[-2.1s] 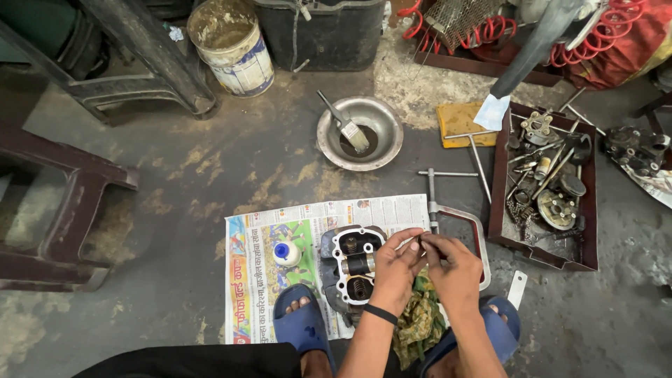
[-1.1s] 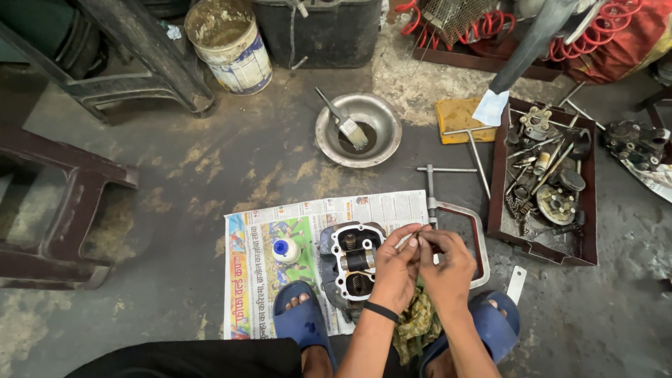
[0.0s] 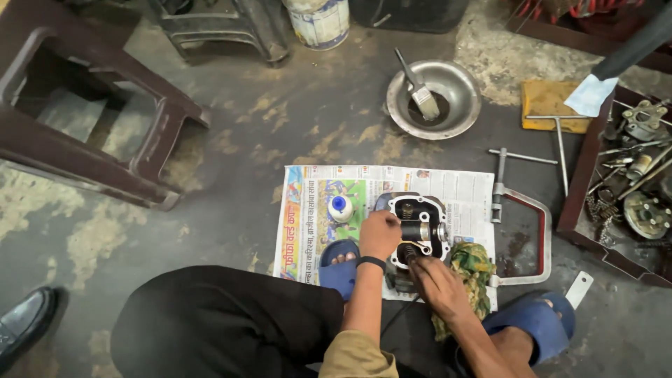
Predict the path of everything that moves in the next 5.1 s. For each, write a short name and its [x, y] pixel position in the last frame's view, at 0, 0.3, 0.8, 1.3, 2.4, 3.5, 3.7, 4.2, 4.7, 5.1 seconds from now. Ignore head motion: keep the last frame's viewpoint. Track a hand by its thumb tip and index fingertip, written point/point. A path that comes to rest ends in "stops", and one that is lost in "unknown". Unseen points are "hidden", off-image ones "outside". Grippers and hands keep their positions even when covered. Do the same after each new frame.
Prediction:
C-shaped valve spring compressor with T-handle: [525, 203] [525, 203] [525, 203] [525, 203] [525, 203] [525, 203] [525, 203] [518, 201] [519, 220] [554, 211]
small metal valve part: [411, 256] [410, 255] [409, 245] [412, 240] hidden hidden hidden hidden hidden hidden
left hand: [393, 221]/[397, 220] [394, 224]/[396, 222] [399, 238]/[403, 234] [409, 249]/[405, 237] [420, 234]/[408, 206] [383, 213]/[367, 237] [378, 217]/[370, 245] [393, 207]/[379, 205] [403, 238]/[405, 204] [524, 246]/[521, 200]
right hand: [411, 271]/[415, 265] [419, 273]/[410, 257] [412, 261]/[415, 253] [415, 257]/[418, 245] [433, 247]/[456, 253] [448, 202]/[443, 206] [441, 205]/[439, 210] [486, 198]/[503, 187] [500, 204]/[523, 179] [547, 202]/[556, 200]

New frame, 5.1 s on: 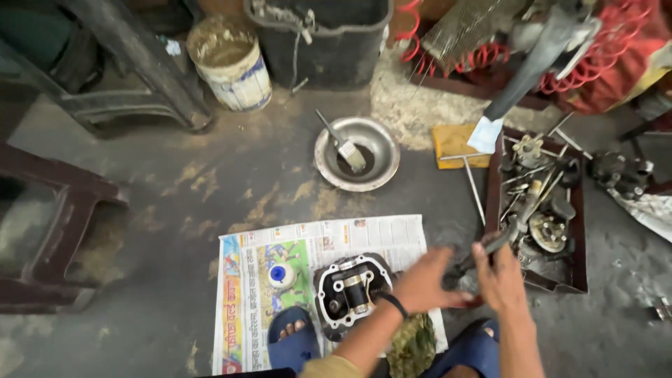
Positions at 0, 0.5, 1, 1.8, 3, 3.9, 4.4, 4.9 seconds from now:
C-shaped valve spring compressor with T-handle: [483, 257] [499, 300] [502, 304] [502, 305] [502, 315] [514, 313] [512, 306] [507, 304]
left hand: [465, 292]/[455, 247] [517, 298]/[499, 294] [524, 306]/[508, 305] [521, 308]/[499, 307] [509, 313]/[501, 307] [512, 304]/[526, 291] [511, 300]/[522, 303] [436, 279]/[430, 249]
right hand: [477, 246]/[484, 242] [548, 269]/[534, 261] [602, 304]/[597, 301] [607, 312]/[606, 307] [611, 339]/[600, 330] [560, 320]/[568, 332] [575, 311]/[549, 284] [492, 293]/[481, 276]

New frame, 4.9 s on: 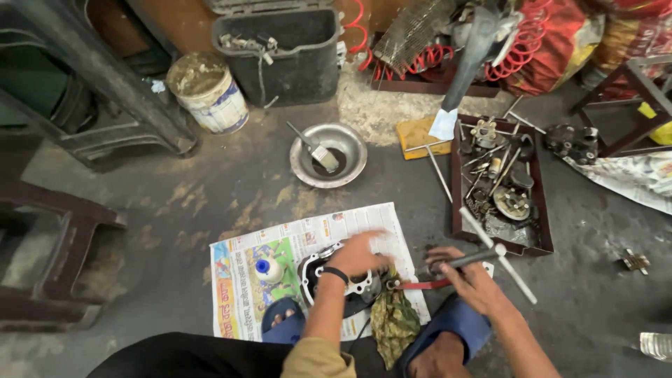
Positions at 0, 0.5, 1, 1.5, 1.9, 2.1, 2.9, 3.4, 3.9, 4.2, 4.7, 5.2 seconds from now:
C-shaped valve spring compressor with T-handle: [443, 267] [438, 269] [440, 266] [436, 259] [398, 251] [392, 249] [388, 249] [395, 253] [401, 256] [395, 253] stops
left hand: [392, 261]/[387, 237] [331, 281]/[310, 254] [330, 270]/[304, 276] [328, 262]/[298, 269] [327, 260]/[295, 270] [327, 264]/[295, 275] [327, 267]/[293, 279] [330, 269]/[297, 283] [330, 271]/[300, 282] [328, 265]/[295, 271] [329, 267]/[297, 275] [332, 269]/[302, 277]
right hand: [441, 266]/[431, 253] [443, 261]/[443, 261] [438, 258]/[441, 259] [429, 253]/[435, 255] [384, 248]/[399, 256] [378, 248]/[389, 252] [376, 249]/[390, 253] [383, 250]/[391, 251] [393, 250]/[397, 252] [385, 249]/[389, 250] [389, 254]/[392, 257] [386, 255]/[384, 256]

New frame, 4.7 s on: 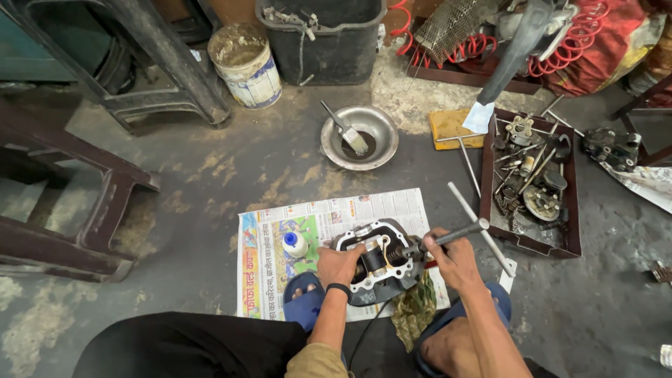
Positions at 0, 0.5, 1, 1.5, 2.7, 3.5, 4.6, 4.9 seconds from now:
C-shaped valve spring compressor with T-handle: [437, 243] [434, 241] [441, 244] [431, 237] [432, 234] stops
right hand: [427, 239]/[427, 243] [426, 239]/[422, 240] [434, 245]/[430, 240] [427, 242]/[424, 229] [432, 236]/[431, 225] [430, 237]/[432, 223] [429, 236]/[428, 220] [428, 236]/[427, 216]

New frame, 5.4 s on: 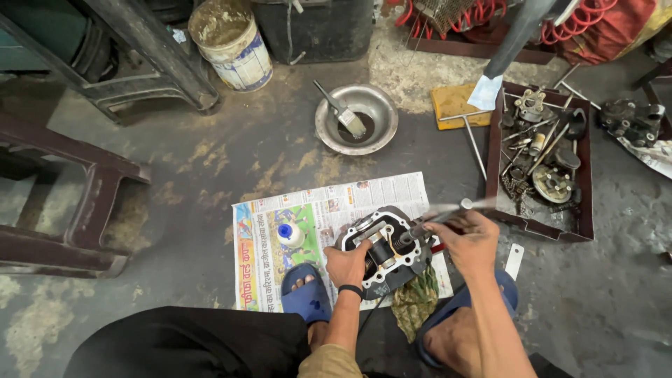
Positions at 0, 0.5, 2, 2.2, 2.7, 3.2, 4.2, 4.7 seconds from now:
engine cylinder head: [382, 251] [383, 248] [389, 267] stops
C-shaped valve spring compressor with T-handle: [429, 224] [431, 217] [434, 227] [430, 225] [428, 231] [428, 224] [427, 242] [431, 249]
left hand: [368, 240]/[336, 248] [368, 240]/[336, 250] [362, 252]/[367, 243] [358, 257]/[370, 246] [364, 247]/[367, 247] [365, 240]/[368, 247] [366, 246]/[370, 249] [369, 247]/[376, 250]
right hand: [432, 224]/[439, 216] [430, 220]/[427, 205] [428, 234]/[431, 221] [415, 242]/[426, 219] [414, 248]/[415, 230] [411, 254]/[412, 207] [405, 256]/[418, 236] [409, 264]/[414, 242]

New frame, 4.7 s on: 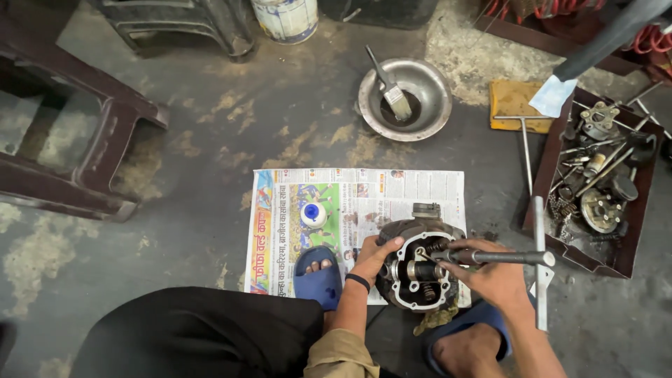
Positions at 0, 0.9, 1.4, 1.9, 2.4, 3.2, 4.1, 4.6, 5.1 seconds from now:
C-shaped valve spring compressor with T-handle: [470, 257] [473, 265] [470, 269] [470, 270] [470, 274] [468, 274] [469, 279] [469, 281] [468, 271]
left hand: [399, 240]/[401, 242] [402, 245]/[403, 244] [401, 246]/[402, 244] [401, 248]/[402, 247] [401, 251]/[403, 241] [430, 259]/[441, 245] [431, 262]/[444, 248] [430, 264]/[442, 249] [434, 256]/[441, 246]
right hand: [443, 268]/[453, 247] [449, 273]/[454, 255] [452, 277]/[448, 255] [453, 276]/[445, 255] [451, 280]/[445, 261] [450, 278]/[447, 261] [447, 278]/[448, 265] [448, 283]/[445, 265] [447, 277]/[457, 258]

